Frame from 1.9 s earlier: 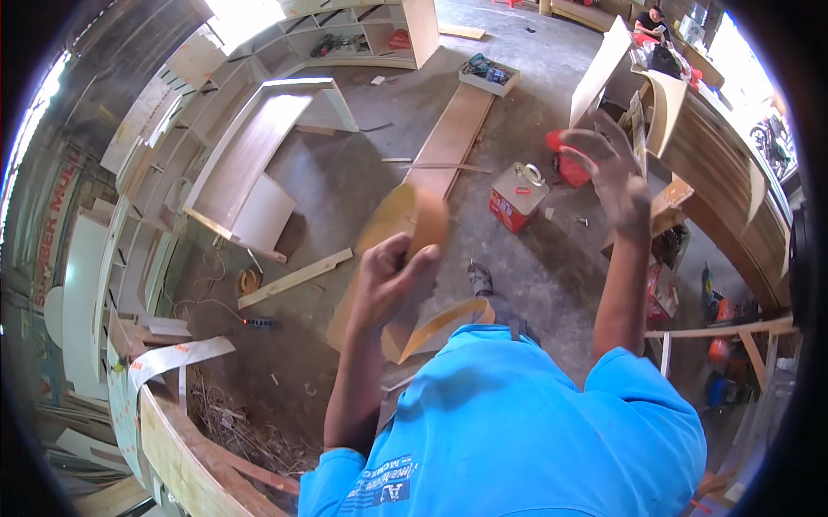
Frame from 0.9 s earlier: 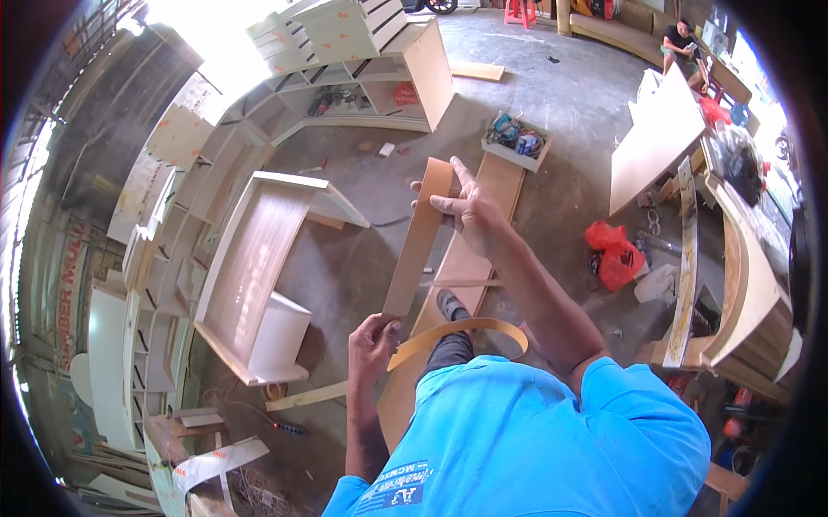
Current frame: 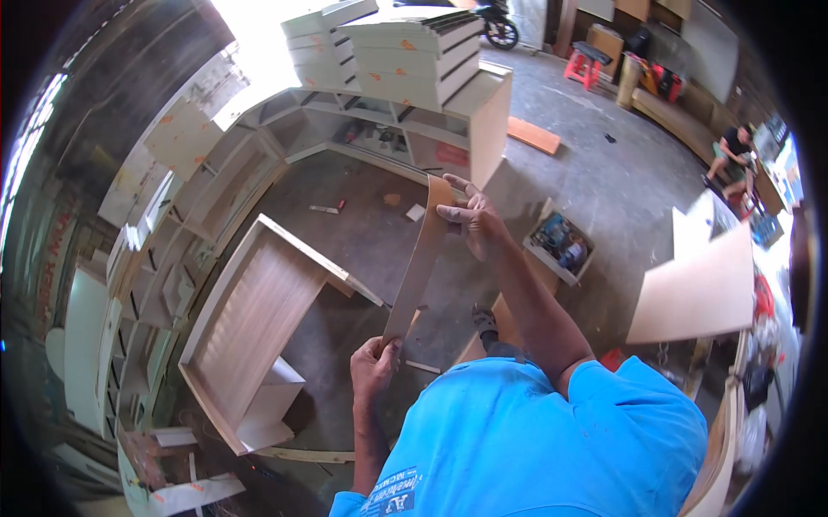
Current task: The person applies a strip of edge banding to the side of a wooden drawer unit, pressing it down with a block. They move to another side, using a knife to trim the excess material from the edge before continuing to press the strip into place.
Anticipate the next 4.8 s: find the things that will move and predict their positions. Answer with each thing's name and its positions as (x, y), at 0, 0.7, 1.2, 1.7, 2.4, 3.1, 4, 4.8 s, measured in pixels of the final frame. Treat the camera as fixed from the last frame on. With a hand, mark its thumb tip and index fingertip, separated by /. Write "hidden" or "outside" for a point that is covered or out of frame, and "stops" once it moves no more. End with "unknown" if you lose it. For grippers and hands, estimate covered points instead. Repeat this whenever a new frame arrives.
tan edge banding strip: (417, 274) (355, 203) (316, 203) (302, 228) (285, 233) stops
left hand: (395, 340)/(396, 342) (380, 257)/(385, 277) (338, 237)/(350, 253) (328, 254)/(342, 265) (295, 243)/(304, 249) stops
right hand: (442, 207)/(446, 179) (343, 142)/(339, 137) (297, 158)/(295, 159) (279, 202)/(278, 203) (272, 218)/(272, 217) stops

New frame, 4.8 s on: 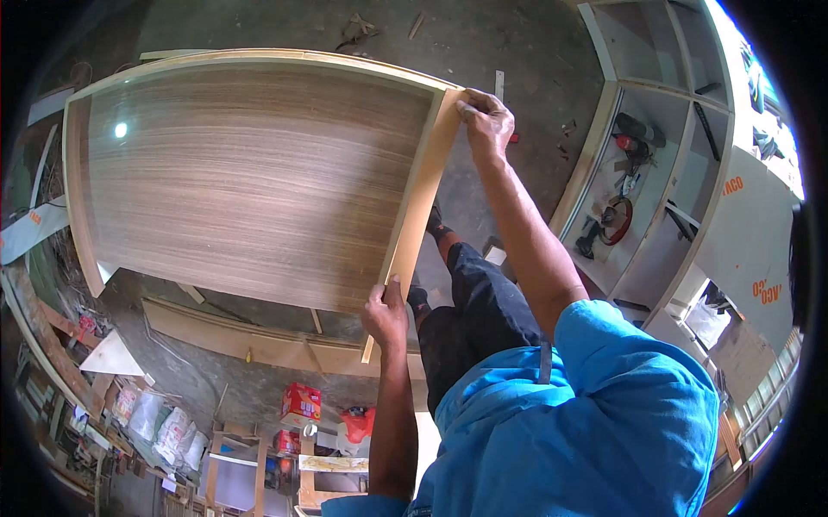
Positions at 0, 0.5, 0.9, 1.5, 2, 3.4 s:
tan edge banding strip: (419, 207) (417, 211) (417, 212) (418, 216) (419, 215) (415, 224)
right hand: (460, 104)/(466, 92) (461, 103)/(469, 92) (460, 102)/(470, 93) (462, 103)/(492, 94) (448, 93)/(472, 94) (453, 146)/(430, 140)

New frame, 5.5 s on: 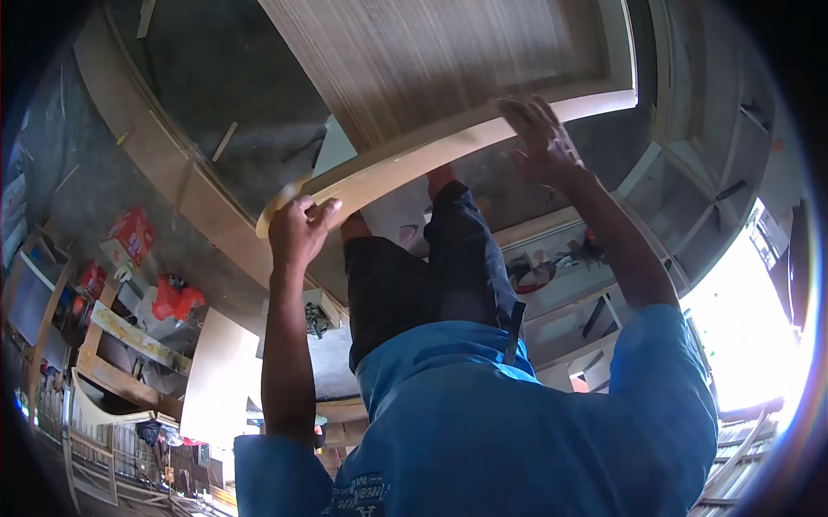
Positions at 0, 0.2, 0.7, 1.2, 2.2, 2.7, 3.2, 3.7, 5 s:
tan edge banding strip: (420, 158) (419, 157) (418, 156) (412, 160) (411, 158) (368, 180) (366, 180) (366, 179) (469, 125)
left hand: (339, 202)/(319, 211) (338, 198)/(318, 207) (341, 191)/(319, 204) (342, 188)/(319, 202) (340, 192)/(320, 194) (311, 205)/(300, 206) (307, 204)/(307, 194) (306, 202)/(307, 194) (470, 153)/(457, 120)
right hand: (513, 144)/(500, 104) (491, 150)/(481, 118) (490, 148)/(481, 119) (451, 161)/(435, 133) (421, 176)/(426, 122) (379, 192)/(360, 168) (379, 189)/(359, 168) (375, 198)/(354, 168) (513, 125)/(501, 135)

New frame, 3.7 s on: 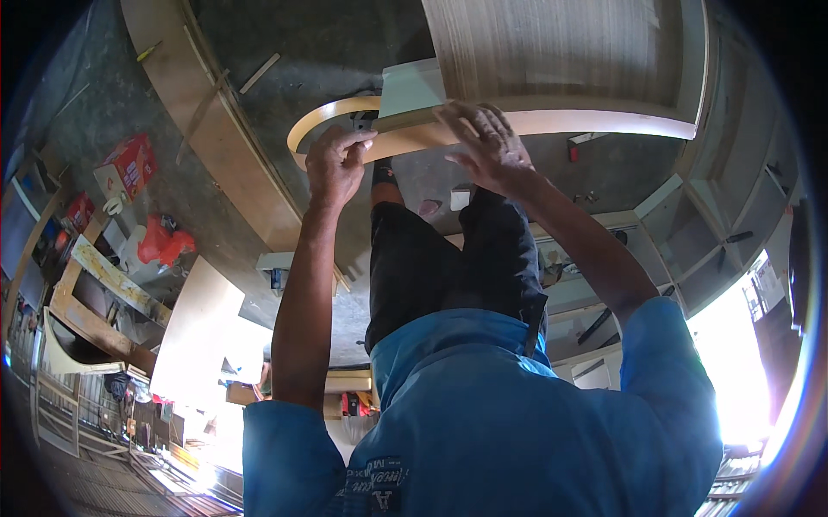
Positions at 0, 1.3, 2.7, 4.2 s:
tan edge banding strip: (433, 134) (545, 110) (582, 113) (528, 122)
left hand: (367, 142)/(373, 133) (554, 136)/(552, 101) (646, 133)/(651, 104) (404, 93)/(365, 66)
right hand: (452, 154)/(444, 115) (593, 122)/(575, 128) (670, 112)/(658, 119) (694, 98)/(714, 106)

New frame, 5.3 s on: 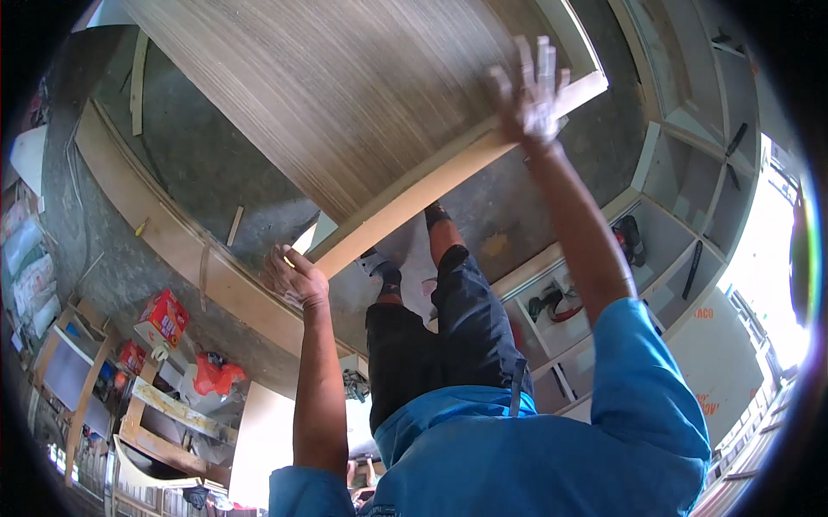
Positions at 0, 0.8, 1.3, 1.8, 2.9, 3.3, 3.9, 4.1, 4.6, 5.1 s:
tan edge banding strip: (433, 185) (481, 162) (476, 157) (439, 183) (449, 141) (430, 162) stops
left hand: (288, 244)/(278, 243) (402, 237)/(379, 212) (311, 306)/(279, 289) (345, 274)/(309, 257) (342, 243)/(315, 231) (485, 125)/(458, 112) (633, 136)/(603, 104) (579, 32)/(550, 29) (606, 22)/(590, 20) (609, 139)/(603, 153)
right hand: (490, 74)/(519, 40) (414, 216)/(410, 193) (594, 75)/(599, 60) (437, 125)/(450, 84) (479, 384)/(483, 380) (651, 306)/(645, 303) (605, 260)/(595, 271) (638, 233)/(631, 234) (686, 98)/(683, 100) outside

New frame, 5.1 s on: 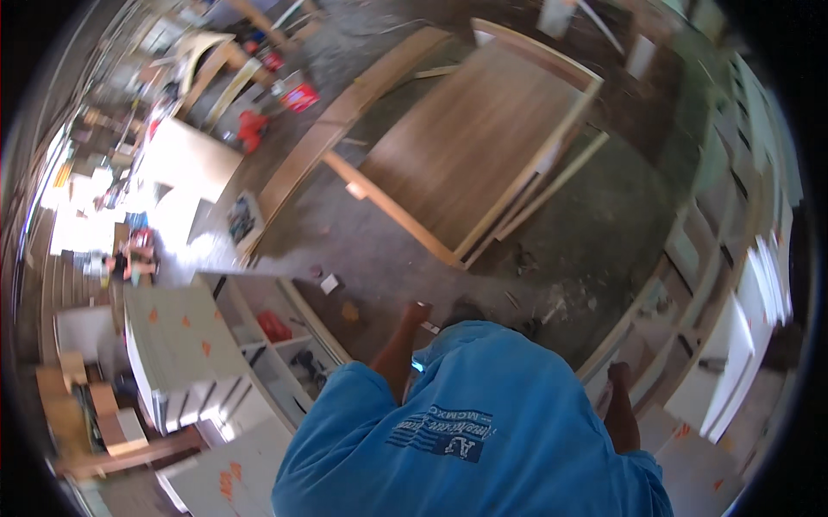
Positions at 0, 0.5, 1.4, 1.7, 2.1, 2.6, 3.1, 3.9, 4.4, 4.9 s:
small white block: (330, 283) (330, 283) (330, 283) (330, 283) (330, 283) (330, 280) (291, 250) (397, 210) (376, 193) (337, 163)
left hand: (431, 306)/(423, 313) (408, 355)/(404, 361) (367, 351)/(375, 362) (362, 343)/(363, 355) (354, 329)/(344, 351) (355, 333)/(343, 357) (286, 258)/(276, 253) (433, 252)/(428, 256) (450, 246)/(447, 254) (454, 244)/(449, 253)
right hand: (609, 361)/(612, 365) (520, 290)/(521, 277) (391, 294)/(394, 290) (370, 277)/(374, 275) (346, 279)/(347, 273) (342, 283)/(338, 274) (294, 235)/(303, 242) (398, 226)/(409, 199) (379, 207)/(382, 183) (339, 172)/(344, 154)

